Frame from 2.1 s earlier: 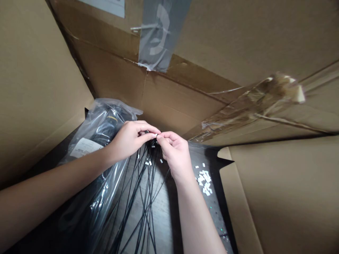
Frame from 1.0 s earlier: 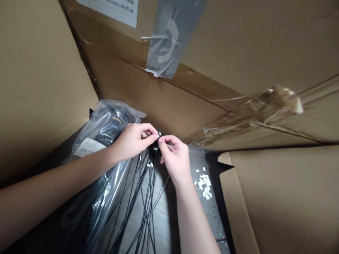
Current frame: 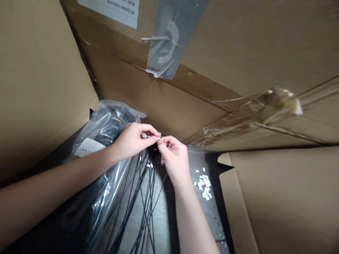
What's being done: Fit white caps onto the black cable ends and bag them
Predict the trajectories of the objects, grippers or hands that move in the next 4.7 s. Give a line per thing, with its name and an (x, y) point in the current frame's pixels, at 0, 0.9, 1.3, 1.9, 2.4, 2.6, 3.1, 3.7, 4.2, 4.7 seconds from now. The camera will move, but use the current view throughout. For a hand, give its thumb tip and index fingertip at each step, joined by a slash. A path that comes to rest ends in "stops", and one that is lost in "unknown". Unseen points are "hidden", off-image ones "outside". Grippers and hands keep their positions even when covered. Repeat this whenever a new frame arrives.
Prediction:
thin black cable: (158, 198) (157, 198) (159, 198) (159, 198) (158, 197) (158, 196) (157, 198) (159, 198) (158, 200) (156, 206)

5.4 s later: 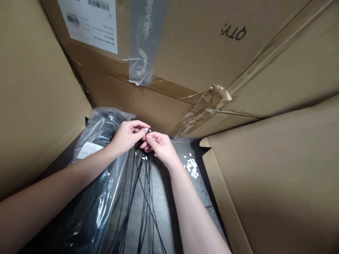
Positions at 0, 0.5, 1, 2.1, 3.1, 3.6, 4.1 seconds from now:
thin black cable: (150, 190) (148, 191) (147, 192) (150, 181) (144, 207) (142, 214) (140, 221)
left hand: (149, 130)/(150, 129) (151, 129)/(150, 127) (152, 126)/(151, 127) (150, 126)/(152, 125) (146, 123)/(152, 124) outside outside/(30, 252)
right hand: (142, 135)/(143, 141) (143, 138)/(142, 143) (146, 140)/(143, 144) (147, 134)/(145, 142) (147, 130)/(152, 135) unknown

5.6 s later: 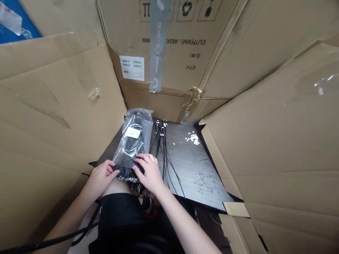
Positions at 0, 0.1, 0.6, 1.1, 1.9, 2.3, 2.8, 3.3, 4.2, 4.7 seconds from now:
left hand: (117, 170)/(114, 168) (115, 170)/(112, 169) (114, 171)/(110, 170) (115, 175)/(111, 171) (114, 170)/(114, 171) (117, 168)/(115, 173) (115, 169)/(114, 173) (115, 170)/(114, 169) (112, 177)/(108, 183) unknown
right hand: (134, 167)/(132, 161) (134, 167)/(132, 162) (133, 168)/(132, 162) (133, 168)/(132, 162) (131, 170)/(132, 162) (131, 170)/(132, 162) (132, 169)/(132, 162) (131, 169)/(132, 161) (115, 181)/(116, 164) (112, 188)/(119, 155)

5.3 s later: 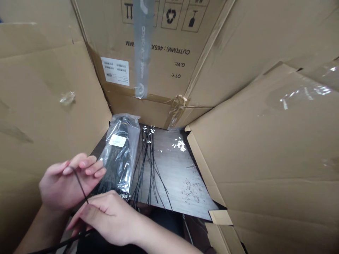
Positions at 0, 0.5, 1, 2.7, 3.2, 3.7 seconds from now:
thin black cable: (85, 198) (137, 165) (142, 163) (143, 171) (140, 169) (140, 168)
small white cap: (162, 150) (162, 150) (159, 140) (155, 127) stops
left hand: (74, 158)/(66, 177) (143, 129)/(145, 127) (156, 130)/(156, 129) (154, 129)/(152, 130) stops
right hand: (80, 206)/(67, 236) (159, 145)/(156, 146) (160, 139)/(160, 142) (154, 127)/(155, 127) (153, 128)/(153, 126) (153, 129)/(153, 127)

